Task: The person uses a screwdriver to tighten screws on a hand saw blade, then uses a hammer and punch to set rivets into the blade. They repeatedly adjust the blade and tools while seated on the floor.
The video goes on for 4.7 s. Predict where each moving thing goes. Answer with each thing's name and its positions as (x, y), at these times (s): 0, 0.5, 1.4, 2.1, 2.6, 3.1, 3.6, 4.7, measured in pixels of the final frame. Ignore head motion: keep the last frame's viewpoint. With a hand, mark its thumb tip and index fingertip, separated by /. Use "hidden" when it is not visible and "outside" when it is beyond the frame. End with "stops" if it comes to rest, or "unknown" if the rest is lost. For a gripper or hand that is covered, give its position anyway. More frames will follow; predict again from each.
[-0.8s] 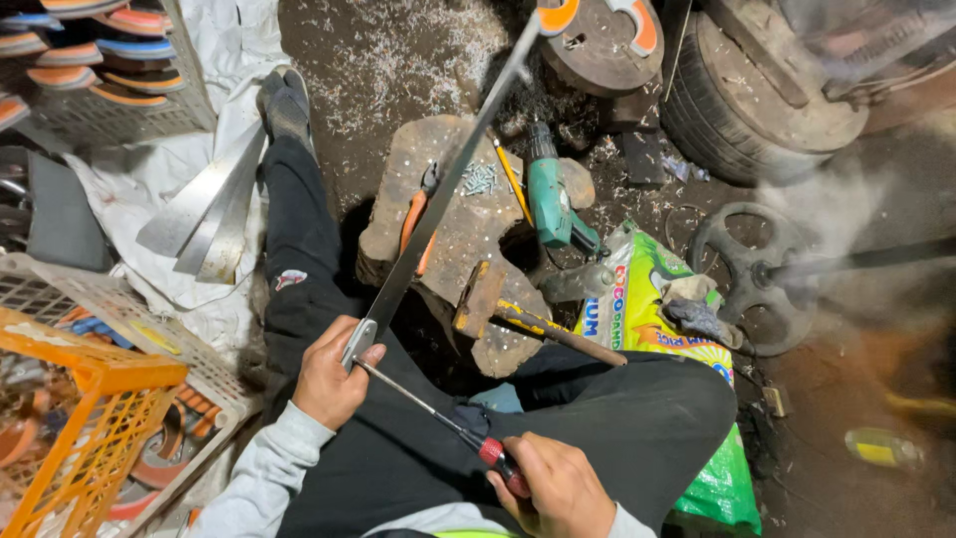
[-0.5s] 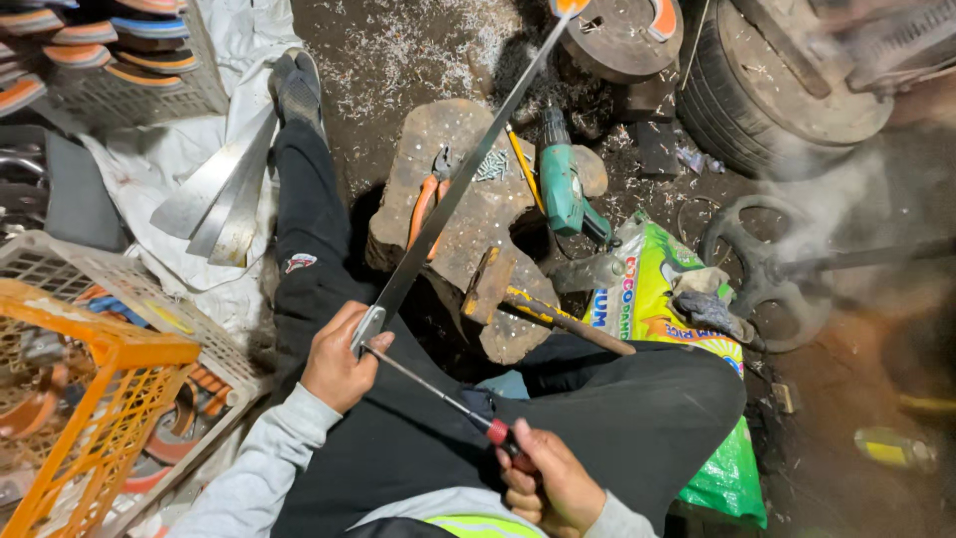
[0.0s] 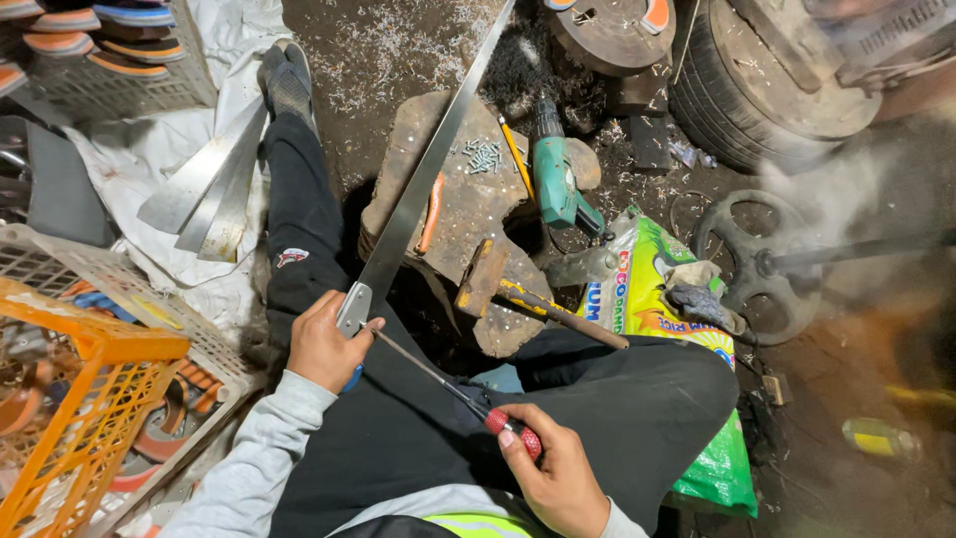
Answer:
right hand: (505, 435)/(499, 418) (496, 435)/(497, 397) (538, 422)/(516, 423) (536, 402)/(523, 395) (536, 409)/(508, 430) (518, 422)/(503, 421) (520, 419)/(509, 429) (534, 398)/(525, 444)

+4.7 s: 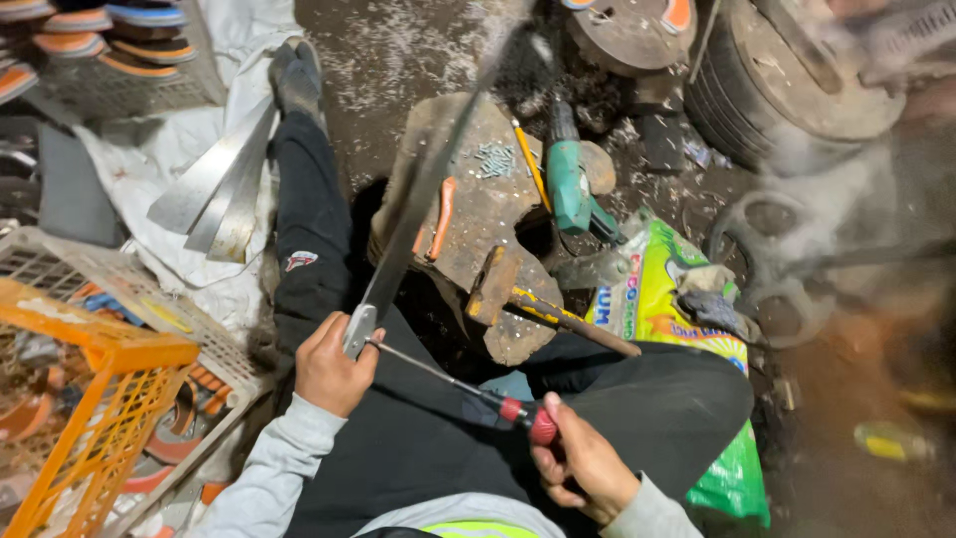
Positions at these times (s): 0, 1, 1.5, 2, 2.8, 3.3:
red-handled screwdriver: (472, 390) (466, 396) (474, 400) (472, 396) (468, 402) (467, 410)
right hand: (543, 402)/(535, 449) (523, 445)/(538, 409) (523, 455)/(529, 425) (525, 432)/(523, 417) (512, 446)/(520, 413) (509, 453)/(513, 434)

